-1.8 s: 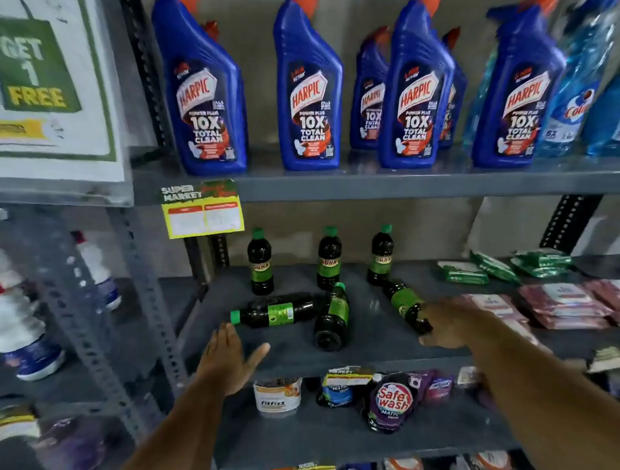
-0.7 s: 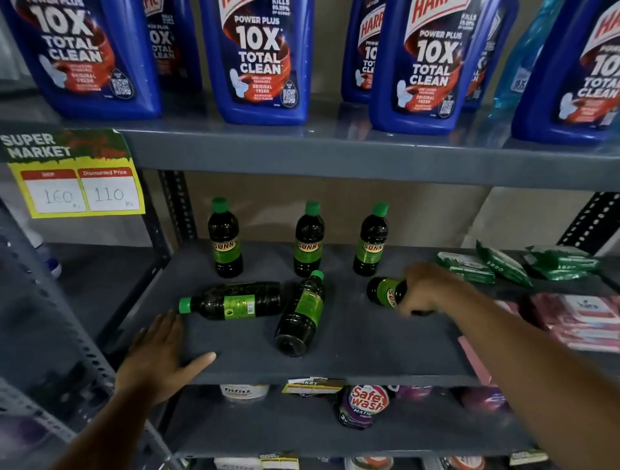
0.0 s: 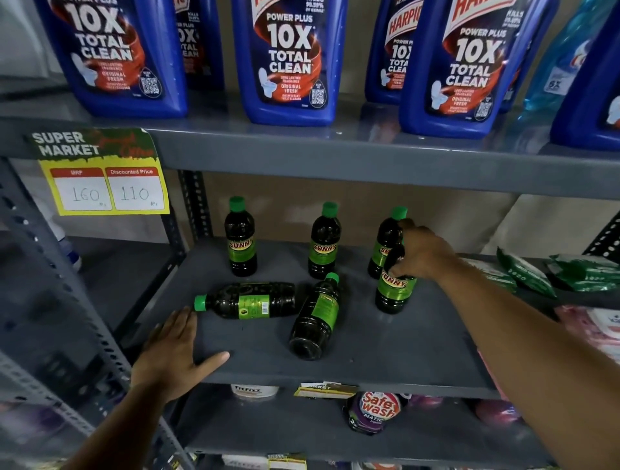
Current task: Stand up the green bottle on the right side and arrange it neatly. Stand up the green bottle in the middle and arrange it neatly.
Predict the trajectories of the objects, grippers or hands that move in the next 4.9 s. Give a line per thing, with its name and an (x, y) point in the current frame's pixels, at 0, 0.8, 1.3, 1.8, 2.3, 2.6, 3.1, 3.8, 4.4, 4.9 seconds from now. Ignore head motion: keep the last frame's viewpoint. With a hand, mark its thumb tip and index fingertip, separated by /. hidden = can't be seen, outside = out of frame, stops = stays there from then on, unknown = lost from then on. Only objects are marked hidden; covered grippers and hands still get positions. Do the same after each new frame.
dark bottle with green cap and label: (316, 318) (316, 318) (316, 318) (335, 282) stops
dark bottle with green cap and label: (248, 301) (248, 301) (248, 301) (248, 301) (248, 301) (248, 301) (248, 301) (234, 283) stops
left hand: (224, 351)/(190, 309) (223, 350)/(191, 309) (226, 355)/(196, 314) (224, 353)/(194, 309) (224, 353)/(194, 307) (223, 353)/(193, 306) (224, 354)/(190, 303) (223, 354)/(189, 304) (227, 379)/(190, 302) (223, 377)/(191, 301)
right hand: (392, 276)/(399, 229) (382, 291)/(411, 263) (309, 306)/(340, 289) (316, 296)/(338, 270) (313, 316)/(332, 278) (315, 324)/(334, 290) (262, 340)/(261, 302) (223, 310)/(244, 270) (224, 315)/(245, 285) (226, 319)/(242, 291)

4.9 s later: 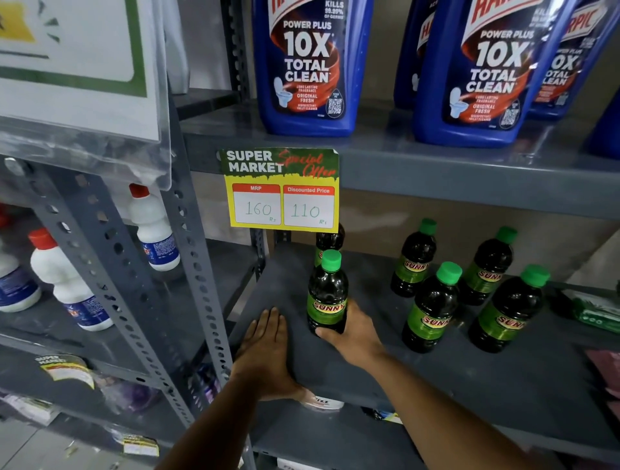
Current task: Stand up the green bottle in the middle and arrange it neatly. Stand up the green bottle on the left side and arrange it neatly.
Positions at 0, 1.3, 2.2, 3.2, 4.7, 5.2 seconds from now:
dark bottle with green cap and label: (509, 310) (509, 310) (512, 309) (549, 364) (554, 349) (554, 349)
dark bottle with green cap and label: (432, 308) (433, 313) (428, 350) stops
dark bottle with green cap and label: (327, 295) (320, 330) stops
left hand: (314, 389)/(281, 307) (322, 392)/(281, 306) stops
right hand: (318, 330)/(332, 302) (406, 341)/(432, 316) (478, 327)/(520, 309) (493, 386)/(532, 359) (422, 225)/(421, 222) unknown

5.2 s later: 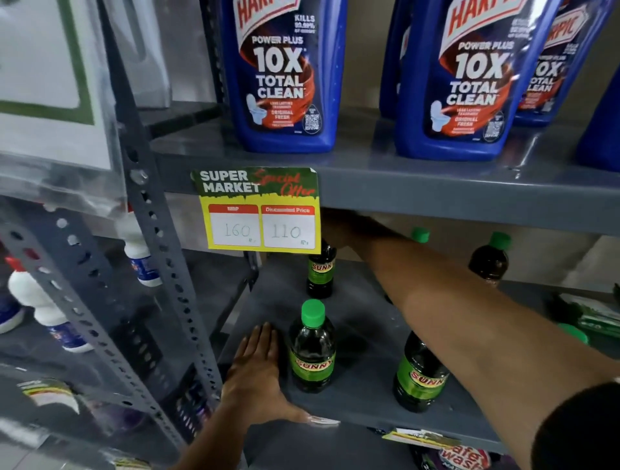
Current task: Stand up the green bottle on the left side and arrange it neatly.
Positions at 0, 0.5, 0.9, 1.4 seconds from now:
dark bottle with green cap and label: (312, 347) (312, 347) (308, 355) (313, 361)
left hand: (316, 415)/(273, 319) (313, 413)/(272, 320) (313, 415)/(271, 322) (370, 448)/(337, 358)

